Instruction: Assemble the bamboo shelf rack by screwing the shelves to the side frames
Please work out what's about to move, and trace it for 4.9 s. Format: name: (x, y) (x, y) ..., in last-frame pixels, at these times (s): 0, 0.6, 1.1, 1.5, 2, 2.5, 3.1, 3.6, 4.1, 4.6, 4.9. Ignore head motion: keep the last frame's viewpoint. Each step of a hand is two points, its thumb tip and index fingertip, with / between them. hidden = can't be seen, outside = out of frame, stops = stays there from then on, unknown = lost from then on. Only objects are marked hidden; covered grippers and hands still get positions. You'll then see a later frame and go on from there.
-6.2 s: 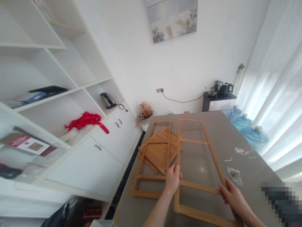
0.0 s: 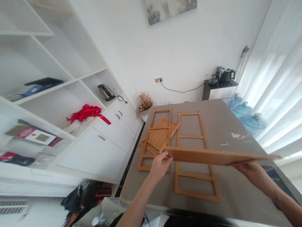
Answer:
bamboo shelf panel: (215, 157) (200, 161) (208, 163) (221, 151) (203, 158) (199, 157) (198, 159) (196, 161) (198, 163) (198, 164) (201, 165)
left hand: (171, 159)/(174, 155) (171, 156)/(172, 160) (179, 164)/(178, 164) (180, 173)/(180, 173) (178, 159)/(178, 150) (177, 153)/(179, 149) (174, 153)/(176, 151) (174, 157)/(175, 154) (174, 159)/(175, 156) (173, 155)/(174, 151) (174, 151)/(175, 152)
right hand: (235, 166)/(233, 164) (231, 162)/(227, 164) (241, 163)/(237, 165) (250, 148)/(243, 136) unknown

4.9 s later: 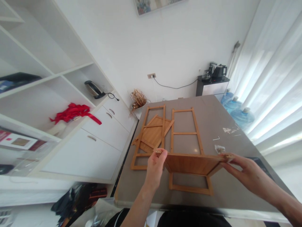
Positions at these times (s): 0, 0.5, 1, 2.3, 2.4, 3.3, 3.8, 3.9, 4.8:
bamboo ladder side frame: (151, 134) (151, 134) (151, 134) (151, 134) (151, 134) (145, 128) (151, 103) (160, 103) (190, 96)
left hand: (165, 152)/(166, 152) (166, 152)/(167, 154) (166, 152)/(167, 153) (166, 157)/(167, 155) (163, 162)/(163, 153) (125, 139)/(123, 148) (117, 134)/(122, 140) (125, 136)/(130, 139) (151, 118)/(157, 124)
right hand: (221, 165)/(217, 159) (223, 164)/(217, 160) (225, 163)/(218, 161) (221, 167)/(220, 171) (220, 168)/(219, 170) unknown

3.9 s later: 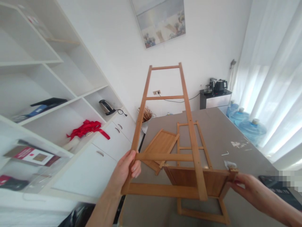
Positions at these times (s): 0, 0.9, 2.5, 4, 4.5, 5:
bamboo ladder side frame: (165, 120) (192, 113) (187, 122) (185, 123) (187, 128) (191, 130)
left hand: (135, 152)/(139, 155) (158, 135)/(162, 141) (172, 143)/(171, 149) (159, 134)/(166, 135) (162, 136)/(168, 138) (165, 137)/(172, 140)
right hand: (229, 184)/(231, 188) (233, 188)/(228, 187) (234, 187)/(233, 193) unknown

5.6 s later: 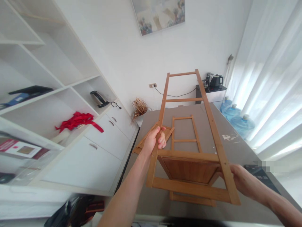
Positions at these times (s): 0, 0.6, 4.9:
left hand: (161, 127)/(165, 130) (163, 127)/(166, 132) (163, 132)/(165, 139)

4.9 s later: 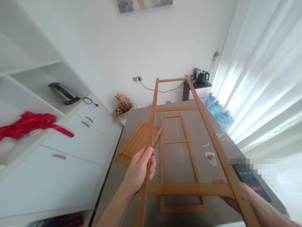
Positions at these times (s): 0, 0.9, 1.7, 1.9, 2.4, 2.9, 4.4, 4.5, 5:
bamboo ladder side frame: (181, 136) (183, 131) (184, 130) (183, 129) (183, 131) (182, 131) (181, 140) stops
left hand: (152, 148)/(154, 157) (158, 144)/(160, 152) (161, 144)/(160, 153) (161, 145)/(160, 154) (160, 146)/(160, 155) (159, 145)/(159, 154) (155, 152)/(155, 160) (154, 152)/(154, 161) (152, 154)/(153, 163)
right hand: (226, 194)/(224, 199) (232, 194)/(232, 204) (231, 194)/(229, 201) (238, 192)/(223, 178) (214, 157)/(215, 154) unknown

